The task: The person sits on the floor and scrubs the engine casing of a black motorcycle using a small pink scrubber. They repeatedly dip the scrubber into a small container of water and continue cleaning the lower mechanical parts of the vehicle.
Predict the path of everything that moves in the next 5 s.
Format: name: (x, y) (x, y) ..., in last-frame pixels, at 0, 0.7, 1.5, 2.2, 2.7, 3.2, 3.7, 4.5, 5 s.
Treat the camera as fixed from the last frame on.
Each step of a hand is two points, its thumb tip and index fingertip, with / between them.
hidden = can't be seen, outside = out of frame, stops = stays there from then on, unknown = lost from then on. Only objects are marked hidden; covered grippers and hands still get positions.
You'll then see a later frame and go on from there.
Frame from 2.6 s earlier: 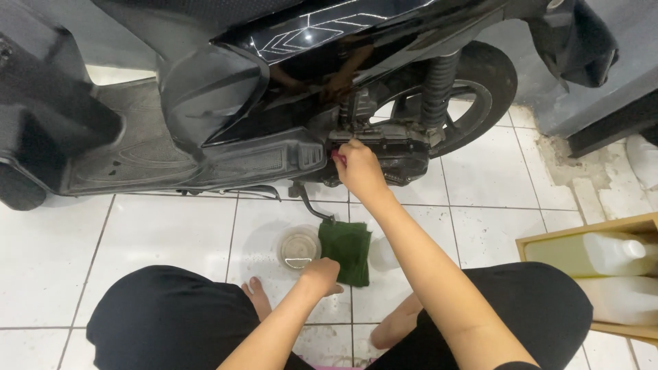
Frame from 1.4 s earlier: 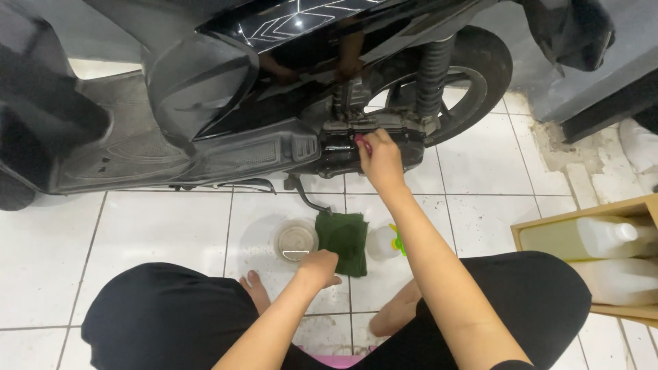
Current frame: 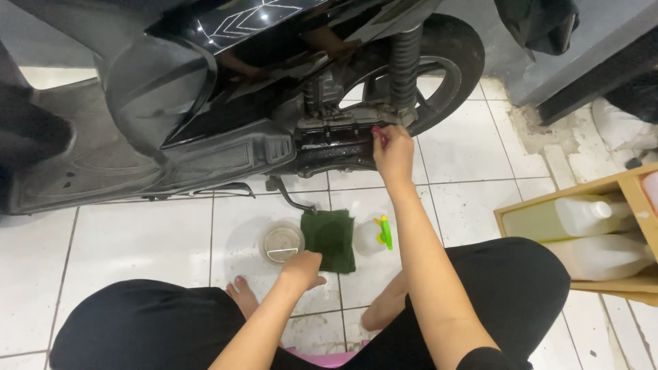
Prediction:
small pink scrubber: (377, 133) (376, 134) (379, 131) (377, 138) (372, 131) (370, 132) (378, 141) (401, 131) (394, 127)
right hand: (378, 133)/(379, 133) (372, 140)/(381, 132) (374, 135)/(381, 129) (370, 138)/(376, 129) (365, 137)/(373, 125) (365, 137)/(367, 127) (376, 142)/(378, 131) (399, 132)/(399, 123) (391, 129)/(395, 123)

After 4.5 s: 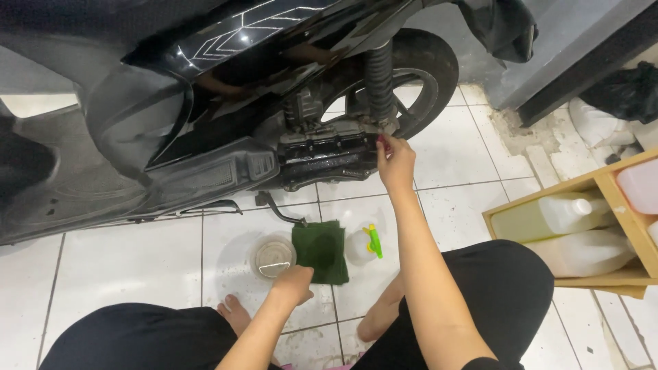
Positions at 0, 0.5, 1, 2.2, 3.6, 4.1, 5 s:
small pink scrubber: (382, 142) (376, 139) (370, 144) (389, 148) (348, 152) (321, 172) (291, 235)
left hand: (308, 294)/(305, 287) (308, 297)/(308, 277) (308, 297)/(308, 277) (302, 292)/(303, 288) (307, 298)/(308, 279) (305, 297)/(303, 289) (283, 302)/(288, 301)
right hand: (381, 143)/(380, 135) (373, 140)/(377, 134) (368, 147)/(373, 141) (387, 149)/(390, 139) (345, 156)/(347, 147) (318, 177)/(319, 167) (291, 242)/(287, 235)

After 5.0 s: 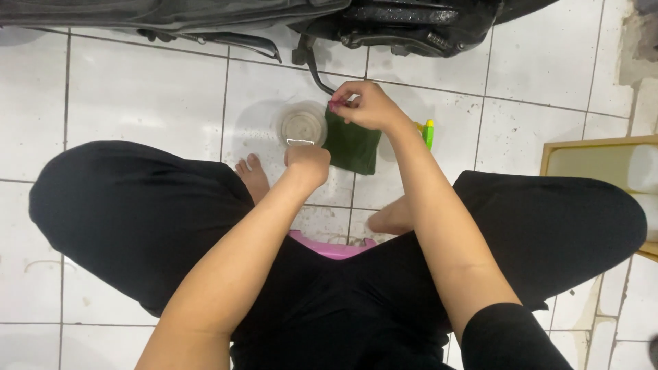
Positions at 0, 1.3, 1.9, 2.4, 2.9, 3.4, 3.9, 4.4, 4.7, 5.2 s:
small pink scrubber: (336, 104) (306, 136) (295, 140) (293, 137) (291, 134) (293, 131) (298, 138) stops
right hand: (335, 112)/(332, 102) (306, 144)/(301, 135) (295, 151)/(292, 140) (283, 138)/(291, 138) (289, 143)/(291, 131) (287, 142)/(292, 123) (299, 146)/(296, 137) (284, 145)/(288, 136) (287, 144)/(290, 135) (295, 147)/(292, 137)

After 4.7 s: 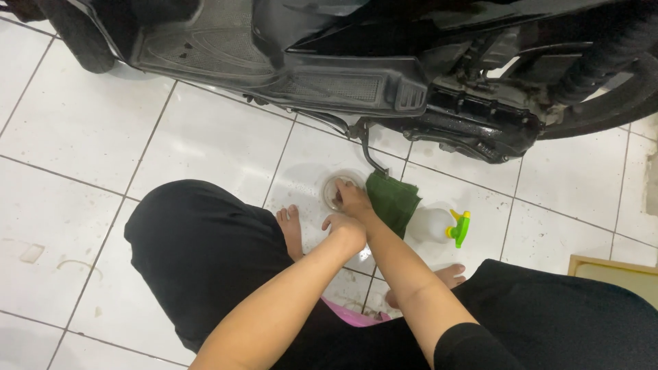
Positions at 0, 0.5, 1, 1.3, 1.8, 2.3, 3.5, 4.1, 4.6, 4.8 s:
small pink scrubber: (338, 195) (340, 197) (342, 197) (351, 191) (360, 196) (356, 200) (436, 144) (475, 113) (459, 103) (458, 100)
right hand: (333, 201)/(338, 193) (341, 205)/(339, 195) (336, 206)/(338, 197) (342, 195)/(344, 186) (347, 193)/(352, 193) (348, 203)/(348, 192) (429, 147)/(441, 137) (464, 120)/(483, 104) (453, 104)/(462, 91) (453, 101)/(459, 89)

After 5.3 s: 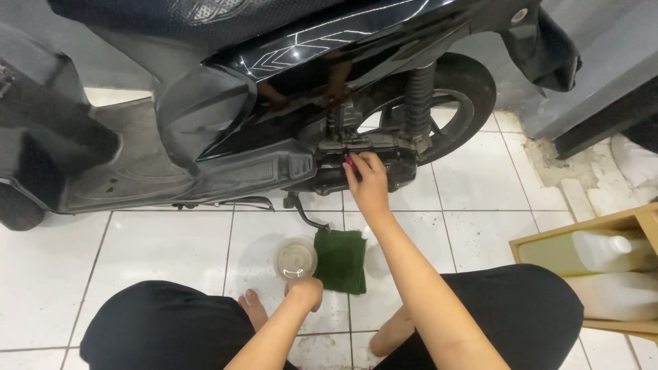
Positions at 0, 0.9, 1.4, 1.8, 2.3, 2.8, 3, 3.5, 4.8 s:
small pink scrubber: (350, 161) (359, 170) (333, 177) (347, 173) (364, 169) (394, 167) (362, 173) (370, 169) (347, 175)
right hand: (346, 165)/(351, 155) (356, 175)/(362, 174) (330, 183)/(333, 175) (305, 184)/(309, 180) (358, 173)/(364, 170) (388, 171)/(394, 171) (359, 177)/(362, 172) (366, 173)/(371, 165) (344, 179)/(346, 172)

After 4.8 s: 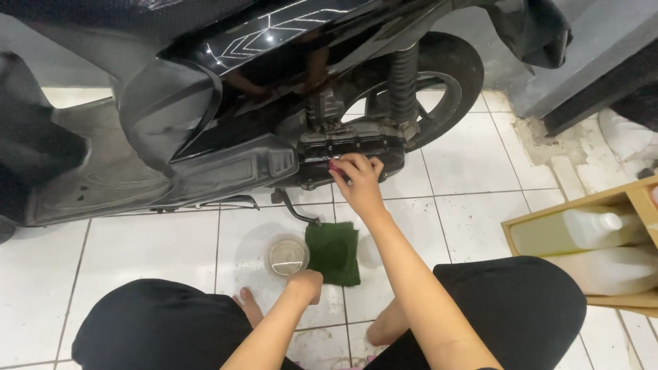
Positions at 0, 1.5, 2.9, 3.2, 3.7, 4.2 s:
small pink scrubber: (334, 165) (338, 159) (393, 158) (403, 160) (398, 160) (410, 163)
right hand: (331, 170)/(332, 163) (332, 165)/(339, 155) (386, 160)/(392, 155) (399, 160)/(402, 159) (395, 161)/(399, 161) (407, 162)/(408, 163)

